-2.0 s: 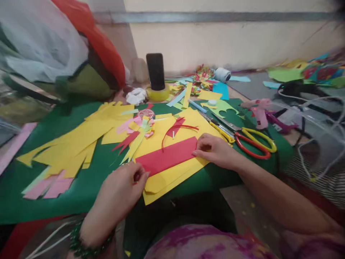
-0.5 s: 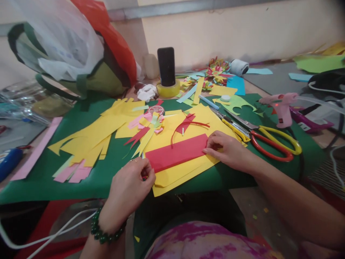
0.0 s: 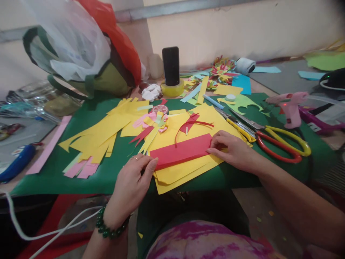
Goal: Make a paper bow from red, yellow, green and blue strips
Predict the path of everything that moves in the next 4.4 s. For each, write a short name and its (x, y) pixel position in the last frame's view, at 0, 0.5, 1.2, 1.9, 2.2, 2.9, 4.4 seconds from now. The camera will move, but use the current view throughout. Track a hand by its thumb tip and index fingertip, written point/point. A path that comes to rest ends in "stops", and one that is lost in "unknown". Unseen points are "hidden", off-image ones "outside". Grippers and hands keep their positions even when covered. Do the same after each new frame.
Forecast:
folded red paper sheet: (181, 151) (181, 150) (189, 148) (181, 150) stops
yellow and black utility knife: (239, 127) (239, 127) (239, 127) (239, 127) (239, 127) (239, 127) (271, 147)
left hand: (157, 159)/(156, 170) (162, 160)/(157, 172) (166, 166)/(186, 160) (201, 187)/(190, 158) (196, 189)/(181, 161) (183, 185)/(166, 165) (212, 186)/(198, 155)
right hand: (208, 149)/(213, 152) (207, 148)/(213, 151) (214, 145)/(208, 143) (206, 161)/(199, 157) (227, 151)/(216, 151) (238, 156)/(221, 154) (281, 161)/(271, 150)

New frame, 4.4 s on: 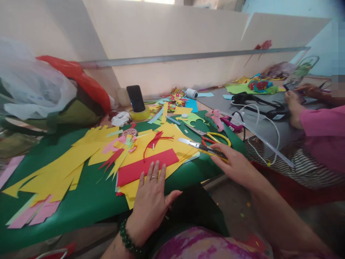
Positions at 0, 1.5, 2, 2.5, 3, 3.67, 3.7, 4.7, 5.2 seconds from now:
folded red paper sheet: (148, 166) (146, 166) (148, 165) (147, 165) (147, 165) (154, 162) stops
yellow and black utility knife: (204, 147) (199, 164) (196, 166) (194, 168) (193, 168) (194, 168) (194, 168) (190, 172) (183, 174)
left hand: (178, 188)/(164, 166) (184, 188)/(172, 162) (182, 188)/(168, 162) (176, 192)/(162, 166) (176, 191)/(162, 166) (179, 191)/(166, 165) (179, 191)/(166, 165) (172, 194)/(158, 169) (173, 196)/(156, 169)
right hand: (213, 155)/(208, 149) (206, 167)/(198, 162) (204, 169)/(196, 163) (202, 170)/(195, 165) (201, 171)/(193, 166) (202, 171)/(195, 166) (202, 172)/(195, 166) (198, 175)/(190, 169) (192, 177)/(184, 170)

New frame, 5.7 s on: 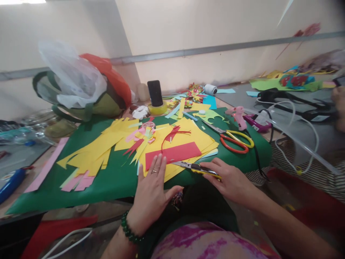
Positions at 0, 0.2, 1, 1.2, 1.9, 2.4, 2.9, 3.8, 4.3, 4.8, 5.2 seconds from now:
folded red paper sheet: (173, 154) (172, 154) (165, 157) (165, 157) (164, 159) (163, 160) (163, 162) (183, 157) (179, 153) (176, 149) (165, 153)
yellow and black utility knife: (198, 168) (197, 169) (188, 171) (187, 171) (184, 173) (177, 175) (184, 177) (209, 138) stops
left hand: (181, 185)/(167, 159) (175, 187)/(163, 162) (168, 189)/(156, 161) (166, 191)/(155, 164) (162, 193)/(152, 164) (165, 193)/(153, 165) (159, 190)/(152, 164) (164, 163)/(164, 160) (173, 179)/(167, 155) (165, 165)/(161, 149) (151, 168)/(143, 151)
right hand: (206, 173)/(198, 166) (206, 173)/(198, 165) (197, 174)/(190, 168) (196, 175)/(189, 168) (194, 175)/(186, 169) (189, 178)/(181, 171) (196, 180)/(188, 174) (196, 153)/(192, 146) (194, 152)/(197, 145) (191, 155)/(194, 142) (173, 162)/(169, 157)

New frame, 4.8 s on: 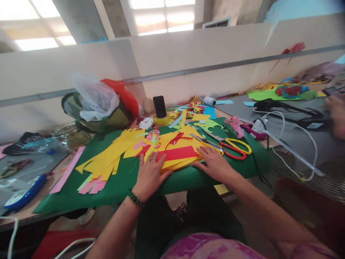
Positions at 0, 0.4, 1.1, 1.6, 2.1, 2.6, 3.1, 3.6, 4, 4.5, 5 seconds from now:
folded red paper sheet: (178, 153) (170, 155) (172, 152) stops
thin red paper strip: (174, 140) (174, 140) (174, 140) (174, 140) (174, 140) (174, 140) (174, 140) (174, 140) (165, 135) (154, 130) (162, 134)
stack of mostly yellow paper sheets: (182, 145) (180, 144) (176, 145) (174, 144) (174, 143) (176, 142) (175, 161) stops
left hand: (169, 171)/(166, 156) (157, 173)/(150, 158) (143, 176)/(148, 171) (157, 182)/(155, 180) (161, 181)/(161, 180) (154, 170)/(158, 173) (169, 176)/(163, 168) (161, 141)/(158, 141) (171, 131)/(170, 131) (158, 121)/(165, 124) (165, 127)/(167, 130)
right hand: (193, 161)/(195, 149) (177, 168)/(172, 164) (171, 166)/(172, 166) (170, 165)/(170, 166) (167, 162)/(169, 161) (167, 160)/(170, 159) (170, 155)/(172, 156) unknown

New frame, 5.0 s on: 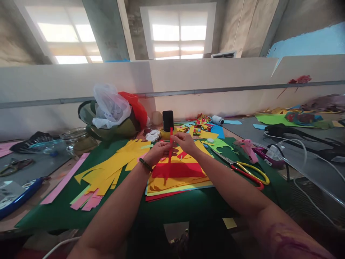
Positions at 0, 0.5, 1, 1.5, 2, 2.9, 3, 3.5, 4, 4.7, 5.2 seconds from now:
thin red paper strip: (170, 150) (165, 146) (166, 138) (170, 136) (169, 140) (172, 139) (172, 139) (169, 147) (167, 148) stops
left hand: (174, 143)/(175, 146) (164, 139)/(167, 138) (169, 138)/(169, 142) (167, 141)/(171, 144) (168, 143)/(171, 143) (170, 138)/(168, 140) (170, 139)/(168, 139) (172, 142)/(169, 144) (173, 143)/(169, 145) (175, 145)/(174, 147) (175, 144)/(172, 147)
right hand: (171, 136)/(172, 139) (166, 147)/(162, 148) (167, 141)/(168, 145) (168, 141)/(169, 146) (168, 138)/(172, 143) (165, 145)/(171, 150) (165, 145)/(171, 150) (166, 153)/(171, 156) (165, 147)/(173, 151) (170, 140)/(170, 144) (168, 142)/(170, 143)

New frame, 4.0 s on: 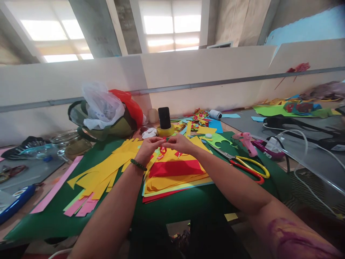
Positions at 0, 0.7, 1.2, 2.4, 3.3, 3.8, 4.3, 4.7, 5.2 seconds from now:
thin red paper strip: (163, 147) (163, 147) (164, 148) (156, 134) (159, 138) (160, 137) (159, 137) (161, 136) (168, 143)
left hand: (168, 141)/(165, 143) (171, 143)/(170, 145) (171, 142)/(168, 145) (163, 134)/(163, 137) (164, 135)/(160, 139) (167, 138)/(164, 139) (168, 139)/(163, 141) (169, 139)/(165, 143) (170, 147)/(169, 151)
right hand: (161, 145)/(170, 149) (165, 138)/(166, 142) (164, 140)/(166, 141) (162, 135)/(171, 139) (164, 142)/(172, 140) (165, 143)/(172, 139) (165, 145)/(171, 141) (163, 143)/(170, 141) (167, 136)/(167, 136)

